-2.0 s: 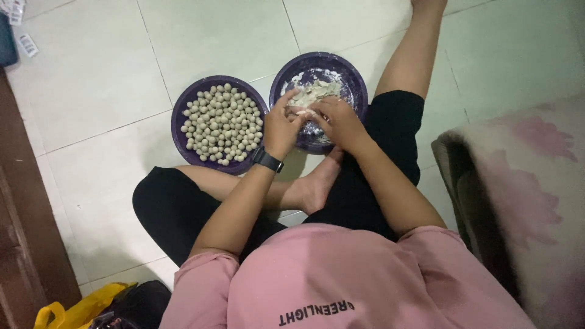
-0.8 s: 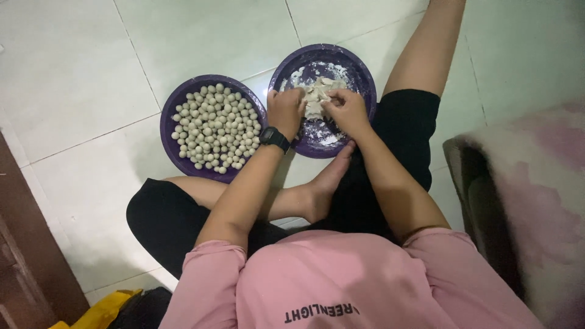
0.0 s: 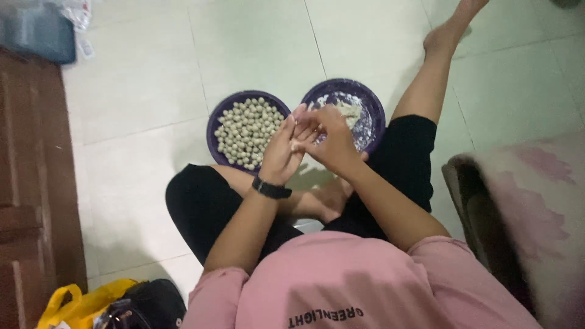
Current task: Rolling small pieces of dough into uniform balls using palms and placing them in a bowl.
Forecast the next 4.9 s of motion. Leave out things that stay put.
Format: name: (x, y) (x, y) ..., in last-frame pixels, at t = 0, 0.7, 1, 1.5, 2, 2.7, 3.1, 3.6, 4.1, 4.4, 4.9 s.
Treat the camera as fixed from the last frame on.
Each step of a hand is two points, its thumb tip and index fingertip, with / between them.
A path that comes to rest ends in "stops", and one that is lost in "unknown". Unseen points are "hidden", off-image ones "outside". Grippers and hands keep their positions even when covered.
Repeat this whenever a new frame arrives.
small dough ball: (296, 144) hidden hidden hidden hidden hidden hidden hidden (333, 163) (335, 167) (335, 158)
left hand: (289, 116)/(300, 107) (280, 128)/(285, 115) (297, 136)/(302, 112) (292, 118)/(306, 101) (327, 113)/(328, 90) (328, 123)/(296, 96) (317, 141)/(297, 105) (283, 129)/(275, 96) (303, 150)/(289, 102) (304, 161)/(292, 105) (298, 161)/(295, 96)
right hand: (290, 150)/(300, 114) (292, 129)/(286, 87) (326, 121)/(309, 86) (339, 151)/(308, 90) (352, 137)/(336, 81) (343, 141)/(332, 83) (353, 134)/(343, 74) (343, 171)/(329, 103) (350, 165)/(351, 89) (353, 165)/(347, 89) (361, 151)/(344, 78)

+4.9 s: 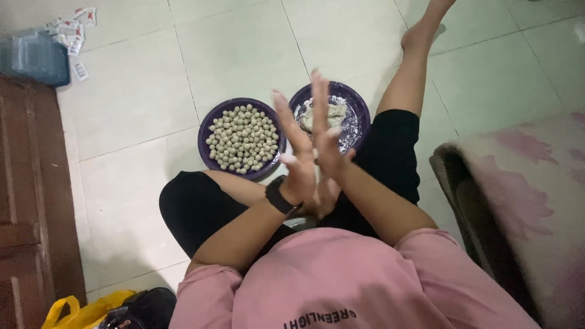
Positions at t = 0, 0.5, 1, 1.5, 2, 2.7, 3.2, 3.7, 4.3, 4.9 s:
small dough ball: (314, 154) (306, 157) (312, 153) (313, 151) (306, 155) (314, 151) (305, 155) (305, 154) (307, 155) (305, 162)
left hand: (278, 157)/(274, 97) (274, 149)/(267, 95) (276, 152)/(276, 98) (278, 158)/(280, 98) (277, 156)/(278, 98) (275, 158)/(275, 95) (266, 154)/(270, 90) (266, 155)/(267, 89) (266, 157)/(265, 89) (272, 155)/(270, 96)
right hand: (339, 145)/(319, 79) (335, 158)/(316, 81) (342, 145)/(321, 74) (335, 134)/(322, 70) (330, 155)/(317, 84) (341, 137)/(322, 73) (338, 157)/(315, 85) (335, 160)/(312, 89) (335, 150)/(315, 85) (342, 156)/(327, 73)

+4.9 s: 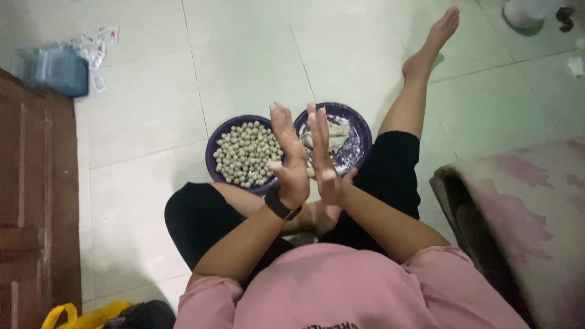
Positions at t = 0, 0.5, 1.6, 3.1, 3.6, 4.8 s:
small dough ball: (311, 171) (318, 169) (313, 163) (314, 159) (305, 163) (251, 164)
left hand: (279, 163)/(278, 108) (280, 176)/(283, 114) (270, 165)/(276, 102) (275, 170)/(279, 105) (265, 168)/(271, 103) (215, 163)/(214, 119)
right hand: (346, 167)/(334, 88) (327, 173)/(305, 103) (332, 165)/(310, 103) (334, 154)/(315, 94) (327, 160)/(309, 99) (267, 159)/(243, 119)

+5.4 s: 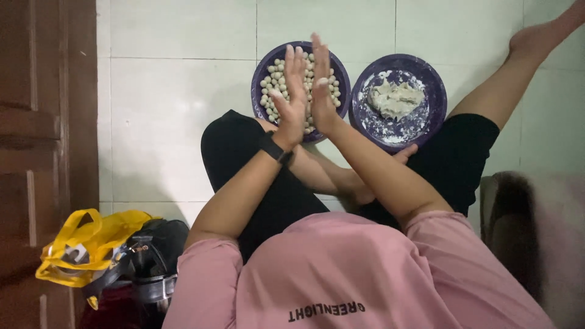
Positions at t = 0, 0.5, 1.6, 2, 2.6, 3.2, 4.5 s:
small dough ball: (309, 97) (295, 91) hidden hidden hidden hidden hidden
left hand: (271, 94)/(290, 49) (269, 74)/(280, 55) (378, 111)/(382, 103) (379, 100)/(376, 84) (377, 113)/(376, 101) (372, 138)/(376, 110) (389, 105)/(388, 104)
right hand: (322, 81)/(318, 42) (301, 75)/(297, 55) (404, 115)/(405, 107) (401, 100)/(407, 73) (395, 127)/(391, 107) (395, 122)/(393, 103) (400, 106)/(402, 106)

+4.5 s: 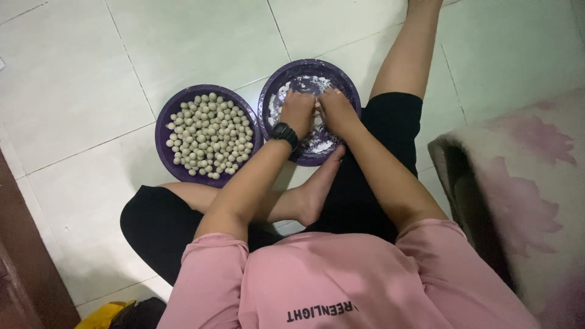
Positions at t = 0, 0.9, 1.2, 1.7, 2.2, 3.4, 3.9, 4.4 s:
large lump of dough: (317, 109) (322, 130) stops
small dough ball: hidden (319, 116) (319, 122) (312, 123) (309, 135) (292, 151) hidden hidden
left hand: (312, 107)/(311, 106) (316, 119)/(314, 110) (320, 130)/(319, 123) (306, 126)/(306, 120) (304, 131)/(301, 124) (270, 128)/(286, 103) (278, 125)/(273, 99) (289, 131)/(289, 97)
right hand: (320, 106)/(322, 105) (327, 117)/(325, 110) (329, 120)/(326, 118) (313, 129)/(313, 120) (311, 139)/(327, 118) (292, 160)/(292, 146) (313, 139)/(316, 94) (323, 141)/(299, 79)

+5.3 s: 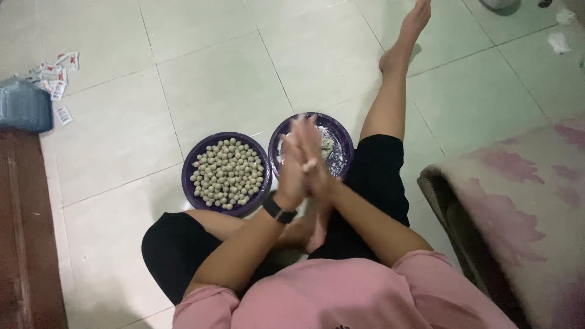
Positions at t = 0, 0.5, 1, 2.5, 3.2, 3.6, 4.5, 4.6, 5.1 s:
small dough ball: hidden hidden hidden (324, 160) (328, 165) (320, 185) (328, 172) (324, 176) hidden
left hand: (282, 135)/(295, 115) (315, 140)/(308, 115) (287, 127)/(290, 108) (300, 156)/(292, 111) (307, 149)/(303, 116) (296, 144)/(293, 111) (302, 155)/(297, 124) (298, 153)/(295, 124) (294, 150)/(290, 121)
right hand: (311, 166)/(295, 123) (329, 134)/(315, 89) (318, 152)/(297, 111) (348, 144)/(329, 93) (354, 146)/(332, 88) (340, 175)/(323, 117) (341, 158)/(334, 104) (341, 173)/(329, 115) (334, 183)/(318, 122)

